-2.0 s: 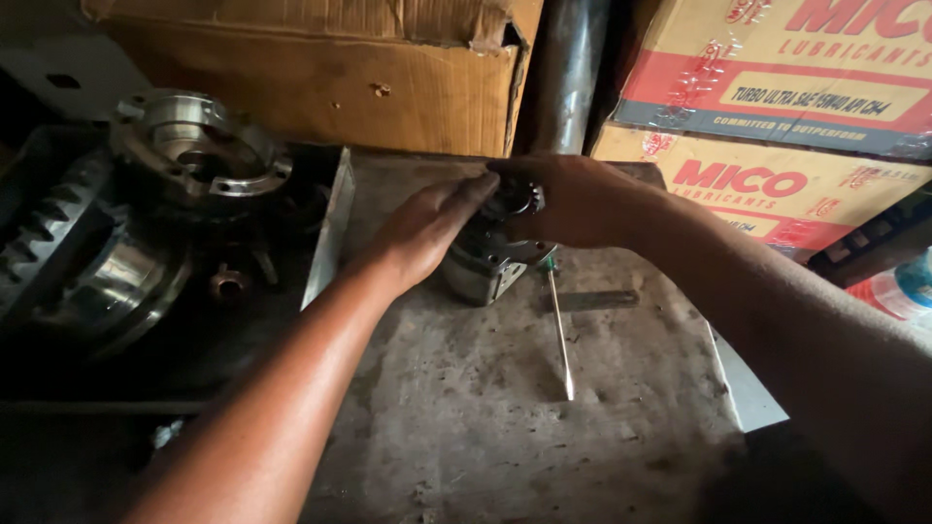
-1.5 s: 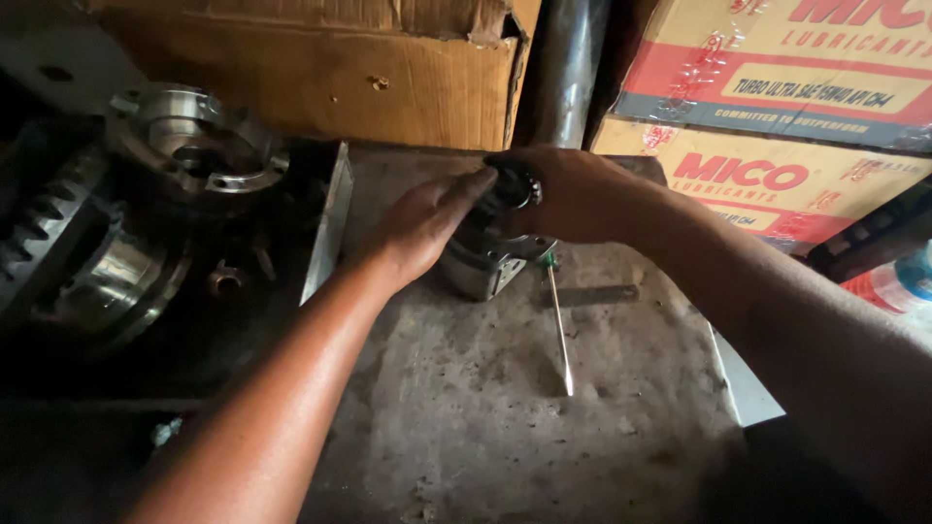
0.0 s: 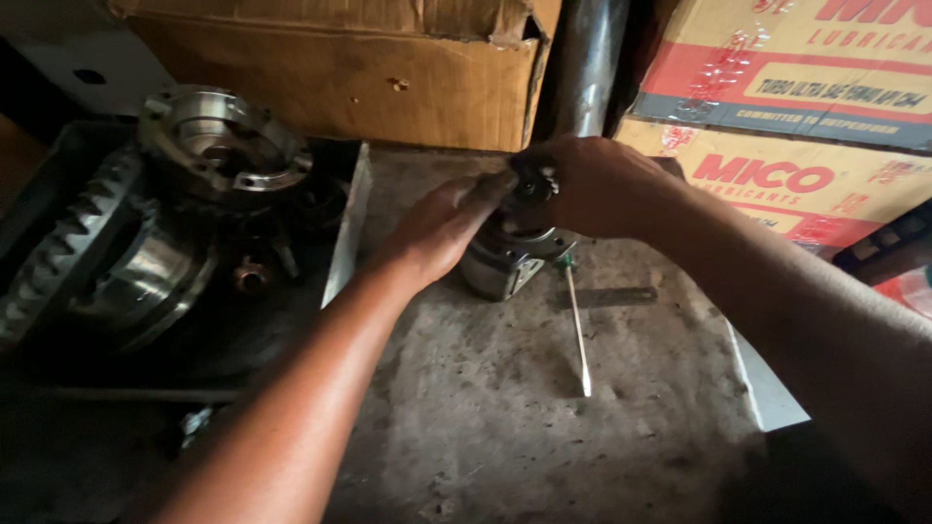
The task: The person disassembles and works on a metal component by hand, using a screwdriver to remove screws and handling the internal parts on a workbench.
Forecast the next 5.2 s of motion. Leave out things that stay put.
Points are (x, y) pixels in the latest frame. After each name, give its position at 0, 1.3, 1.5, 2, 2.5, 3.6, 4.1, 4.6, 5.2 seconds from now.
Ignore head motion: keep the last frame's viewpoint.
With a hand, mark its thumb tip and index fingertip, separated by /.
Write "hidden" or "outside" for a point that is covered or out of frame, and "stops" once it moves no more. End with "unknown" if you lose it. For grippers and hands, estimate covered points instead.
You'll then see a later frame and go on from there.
flat metal strip: (612, 297) (612, 297) (612, 297) (612, 297) (612, 297) (612, 297) (613, 274) (615, 252) (581, 173)
small dark metal fitting: (539, 182) (542, 183) (538, 174) (535, 176) (622, 161) hidden hidden hidden hidden
left hand: (506, 180)/(523, 191) (506, 181)/(511, 194) (504, 184)/(515, 185) (508, 185)/(514, 189) (503, 178)/(502, 206) (421, 250)/(410, 236) (449, 213)/(430, 193) (521, 206)/(493, 158) (529, 233)/(507, 162)
right hand: (512, 223)/(521, 165) (511, 216)/(512, 156) (511, 214)/(531, 164) (510, 225)/(533, 169) (596, 192)/(607, 156) (603, 273)/(603, 253) (601, 315)/(609, 282) (627, 276)/(625, 265) (571, 191)/(571, 187)

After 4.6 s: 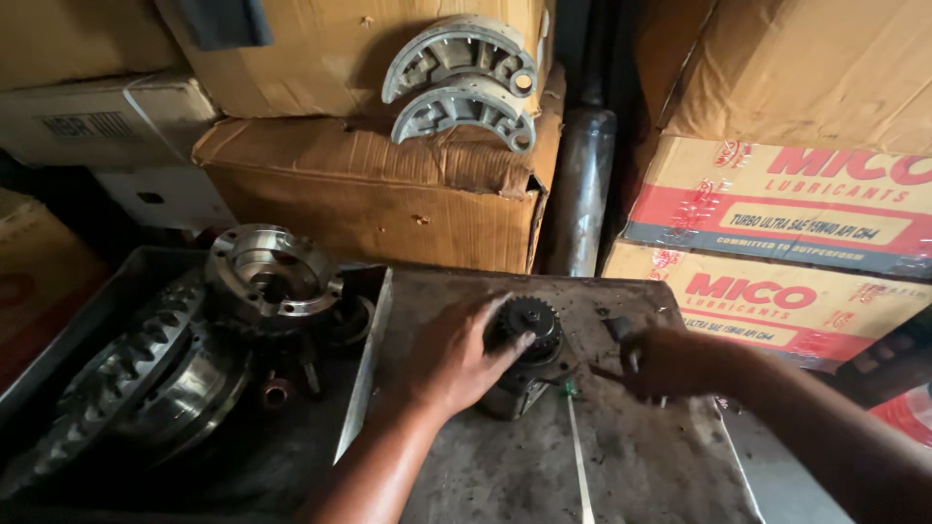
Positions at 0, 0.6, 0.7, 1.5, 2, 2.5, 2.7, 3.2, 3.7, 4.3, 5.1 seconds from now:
flat metal strip: (612, 376) (575, 313) (576, 314) (604, 310) (604, 428) stops
small dark metal fitting: hidden hidden hidden hidden hidden hidden (583, 277) (543, 314) (521, 301) (540, 302) (544, 295)
left hand: (525, 337)/(499, 292) (532, 360)/(511, 297) (530, 358)/(513, 295) (453, 302)/(430, 280) (459, 316)/(468, 291) (482, 307)/(485, 305) (492, 315)/(492, 310) (518, 341)/(513, 310) (532, 363)/(518, 315) (530, 361)/(502, 302) (540, 360)/(531, 304)
right hand: (625, 398)/(623, 386) (568, 324)/(568, 317) (568, 318)/(567, 311) (582, 310)/(592, 303) (565, 298)/(558, 303) (560, 324)/(551, 311) (573, 290)/(572, 287) (533, 338)/(533, 301) (512, 325)/(521, 297) (543, 313)/(542, 294) (546, 310)/(551, 282)

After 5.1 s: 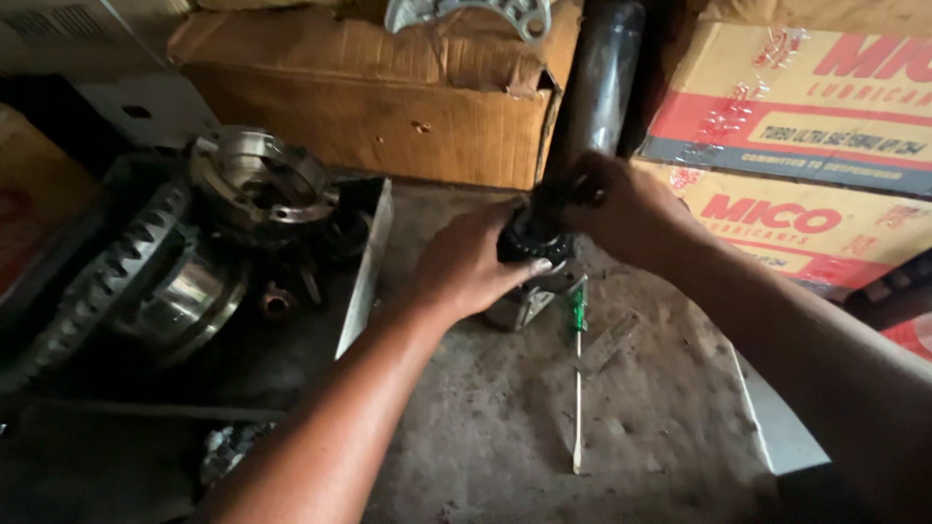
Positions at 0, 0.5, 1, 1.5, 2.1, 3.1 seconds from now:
small dark metal fitting: (553, 201) (546, 207) (516, 225) (524, 217) (530, 210) (540, 203)
left hand: (546, 266)/(539, 208) (543, 263)/(534, 226) (545, 264)/(530, 218) (546, 267)/(525, 221) (548, 261)/(529, 235) (543, 263)/(528, 227)
right hand: (556, 216)/(562, 187) (530, 239)/(536, 213) (507, 227)/(500, 210) (513, 230)/(519, 209) (523, 226)/(527, 196) (539, 206)/(534, 188)

